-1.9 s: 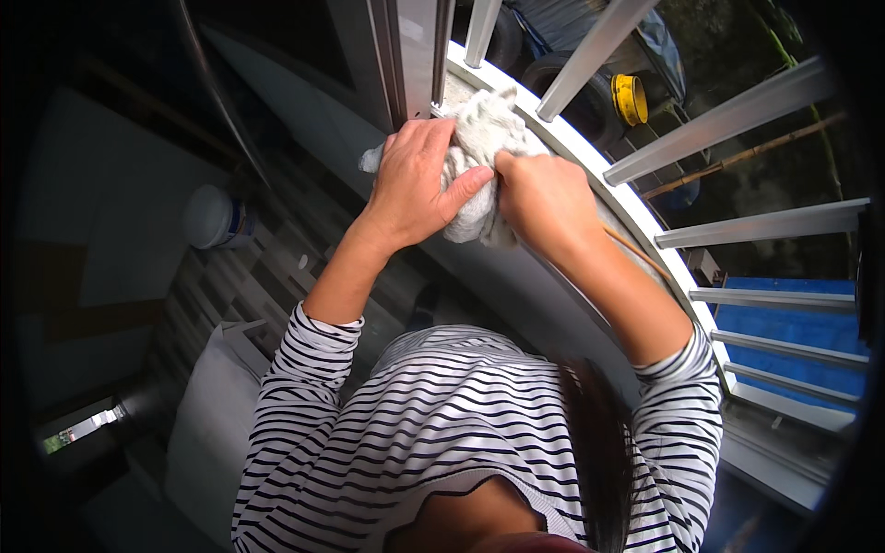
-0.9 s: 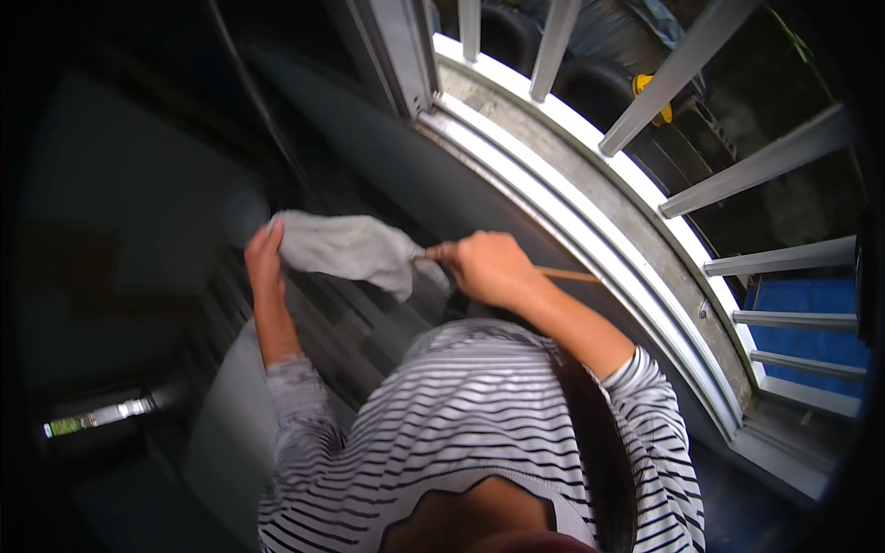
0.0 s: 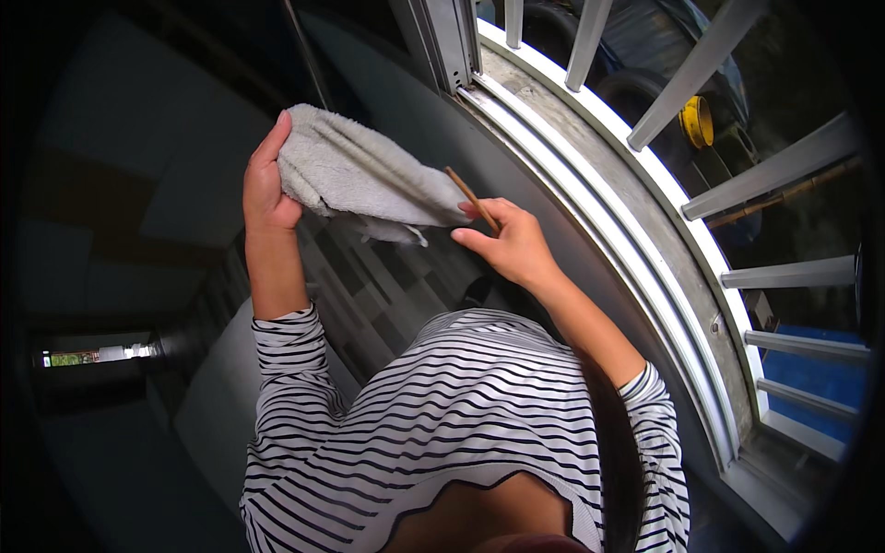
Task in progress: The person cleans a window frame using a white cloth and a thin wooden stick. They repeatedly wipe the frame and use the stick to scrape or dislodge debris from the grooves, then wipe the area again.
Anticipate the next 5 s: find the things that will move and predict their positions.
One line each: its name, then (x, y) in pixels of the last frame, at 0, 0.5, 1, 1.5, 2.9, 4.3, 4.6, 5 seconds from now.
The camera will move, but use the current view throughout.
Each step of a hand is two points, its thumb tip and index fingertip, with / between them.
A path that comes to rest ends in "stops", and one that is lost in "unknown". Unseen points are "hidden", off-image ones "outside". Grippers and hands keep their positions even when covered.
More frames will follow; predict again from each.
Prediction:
white cloth: (362, 173) (375, 166) (628, 202) (685, 275) (706, 311) (707, 305) (701, 293) (621, 178)
thin wooden stick: (491, 223) (497, 209) (825, 323) (758, 367) (734, 420) (735, 437) (746, 410) (660, 246)
left hand: (282, 115)/(309, 111) (282, 87)/(318, 83) (352, 5)/(395, 8) (640, 206)/(648, 182) (626, 256)/(669, 235) (631, 256)/(673, 242) (635, 250)/(675, 240) (579, 89)/(574, 98)
right hand: (461, 234)/(467, 207) (469, 213)/(472, 213) (773, 299)/(765, 281) (747, 365)/(752, 366) (748, 378)/(745, 396) (748, 406)/(747, 409) (749, 386)/(747, 389) (652, 223)/(657, 220)

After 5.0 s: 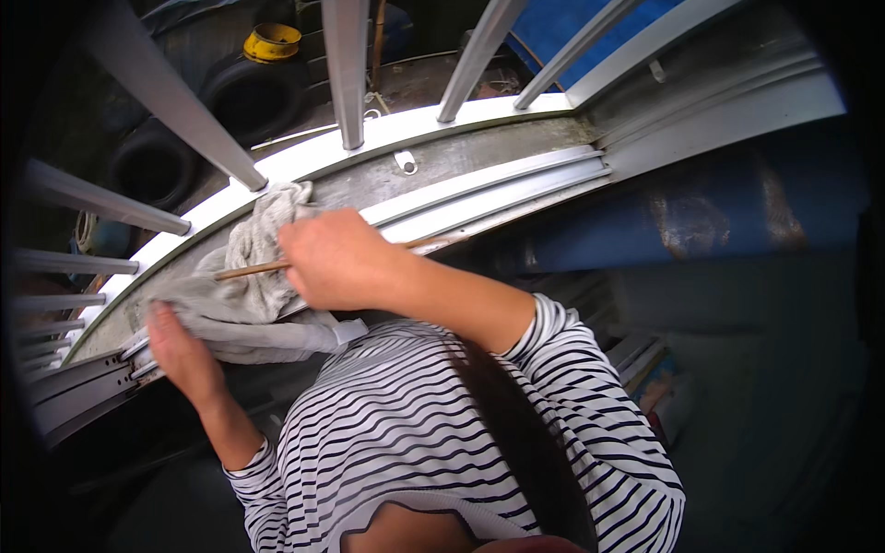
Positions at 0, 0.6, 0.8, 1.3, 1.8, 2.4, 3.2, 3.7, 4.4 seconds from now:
white cloth: (256, 283) (273, 260) (246, 283) (158, 326) (135, 386) (180, 390) (197, 375) (188, 387) (189, 393)
thin wooden stick: (339, 257) (482, 170) (411, 208) (192, 310) (161, 148) (141, 308) (135, 258) (151, 307) (187, 300)
left hand: (162, 302)/(174, 292) (230, 342)/(199, 321) (226, 359)/(192, 338) (187, 384)/(167, 371) (164, 449)/(150, 448) (194, 459)/(193, 446) (196, 441)/(195, 427) (193, 454)/(190, 441) (170, 450)/(167, 444)
right hand: (309, 264)/(311, 249) (467, 175)/(480, 172) (379, 216)/(416, 203) (187, 323)/(191, 305) (134, 152)/(138, 119) (128, 338)/(119, 313) (132, 303)/(139, 283) (146, 342)/(134, 322) (185, 331)/(173, 303)

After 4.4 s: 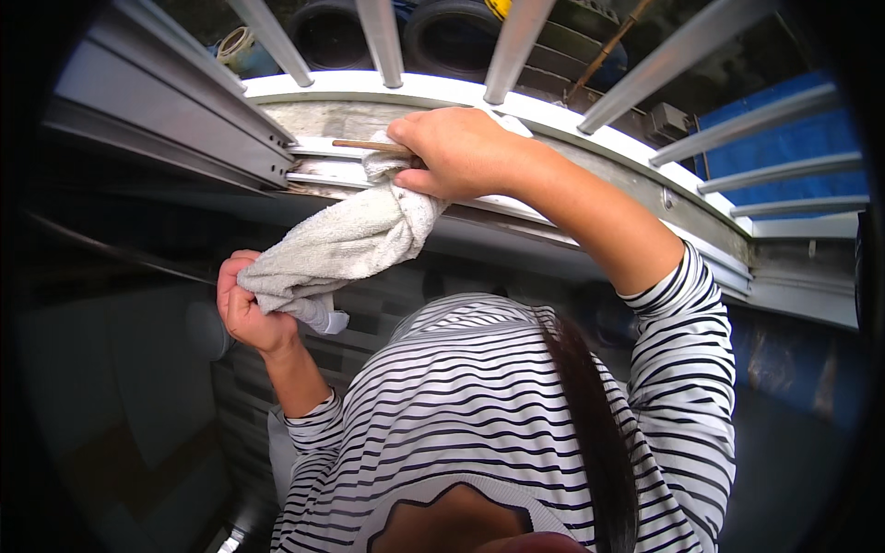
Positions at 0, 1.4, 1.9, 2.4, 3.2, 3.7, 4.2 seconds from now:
white cloth: (353, 238) (708, 281) (689, 246) (659, 234) (519, 152) (274, 324) (332, 267)
thin wooden stick: (436, 155) (783, 362) (768, 294) (729, 271) (555, 190) (333, 305) (567, 277)
left hand: (257, 280)/(261, 271) (601, 236)/(632, 228) (568, 165)/(578, 158) (580, 189)/(567, 168) (458, 102)/(475, 98) (175, 314)/(178, 300) (125, 343)/(126, 323)
right hand: (409, 179)/(411, 145) (807, 324)/(799, 316) (762, 282)/(765, 266) (717, 264)/(727, 269) (523, 192)/(536, 194) (344, 319)/(350, 305) (510, 228)/(484, 225)

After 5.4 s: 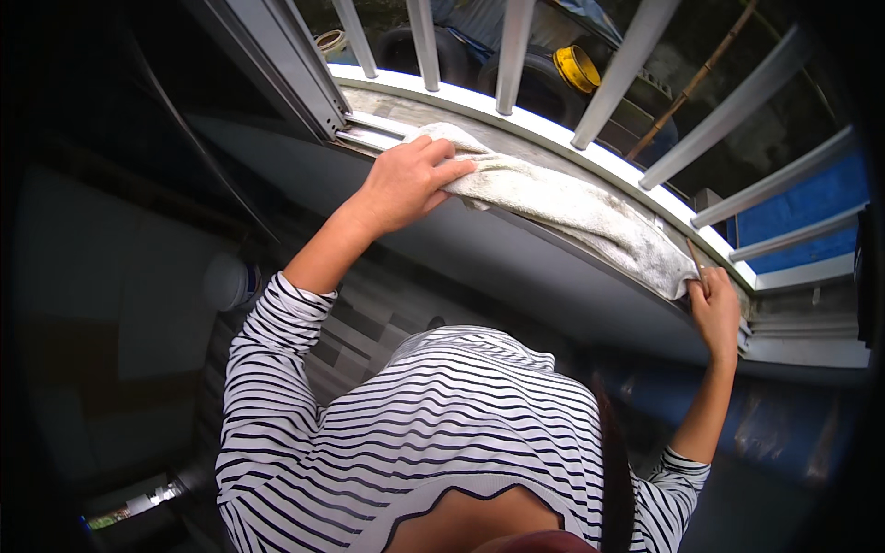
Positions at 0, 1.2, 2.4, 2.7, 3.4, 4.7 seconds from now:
white cloth: (560, 205) (579, 201) (310, 254) (524, 220) (615, 226) (276, 180)
thin wooden stick: (705, 288) (621, 208) (739, 292) (772, 324) (721, 309) (321, 188)
left hand: (440, 186)/(469, 161) (577, 167)/(561, 165) (179, 232)/(181, 214) (159, 164)/(168, 128) (474, 156)/(490, 145) (203, 195)/(222, 169)
right hand: (697, 281)/(702, 283) (598, 207)/(588, 200) (455, 225)/(429, 211) (856, 249)/(842, 215) (716, 308)/(715, 300) (319, 203)/(326, 206)

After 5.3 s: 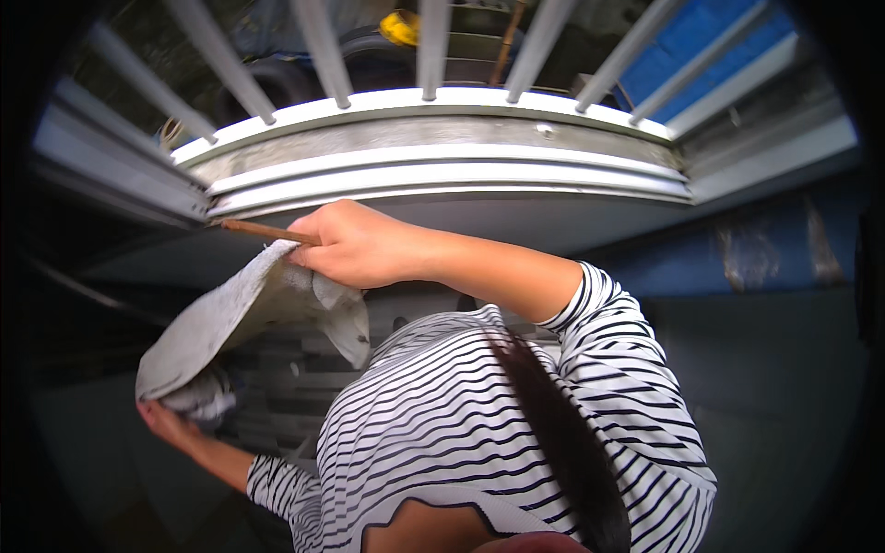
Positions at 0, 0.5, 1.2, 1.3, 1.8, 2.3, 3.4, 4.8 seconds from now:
white cloth: (242, 318) (611, 107) (577, 166) (577, 168) (571, 169) (552, 167) (548, 168) (542, 166)
thin wooden stick: (307, 239) (791, 158) (726, 260) (725, 253) (721, 217) (709, 200) (700, 201) (694, 215)
left hand: (145, 393)/(141, 386) (140, 135)/(151, 90) (428, 181)/(453, 160) (434, 180)/(454, 162) (452, 176)/(474, 158) (432, 178)/(440, 154) (438, 179)/(445, 154) (432, 170)/(438, 154)
right hand: (294, 258)/(292, 257) (813, 99)/(803, 89) (708, 219)/(720, 217) (706, 213)/(712, 215) (688, 199)/(687, 201) (659, 196)/(659, 199) (671, 193)/(669, 194) (644, 200)/(642, 199)

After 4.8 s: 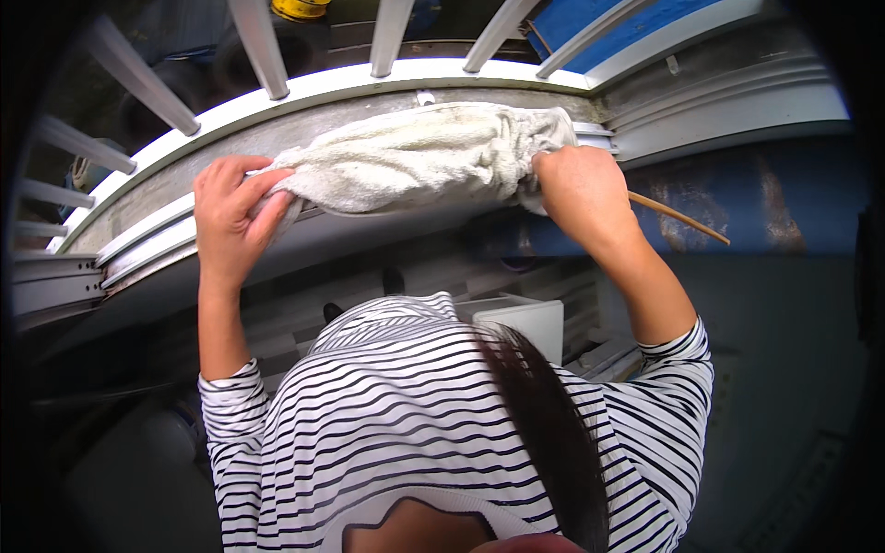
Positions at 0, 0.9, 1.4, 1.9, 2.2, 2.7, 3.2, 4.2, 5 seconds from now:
white cloth: (422, 159) (194, 258) (127, 323) (177, 416) (174, 397) (214, 395) (433, 204) (440, 189) (329, 238)
thin wooden stick: (633, 196) (379, 151) hidden hidden hidden hidden hidden (653, 209) (573, 176)
left hand: (282, 195)/(284, 174) (171, 329)/(157, 320) (127, 397)/(122, 378) (137, 487)/(122, 460) (152, 470)/(146, 458) (127, 500)/(119, 477) (66, 403)/(56, 361) (275, 167)/(289, 177) (212, 249)/(212, 243)
right hand: (566, 178)/(564, 177) (279, 200)/(275, 200) (152, 233)/(150, 224) (207, 313)/(202, 309) (208, 357)/(204, 357) (231, 330)/(208, 314) (665, 163)/(661, 115) (611, 175)/(606, 164) (486, 178)/(486, 175)

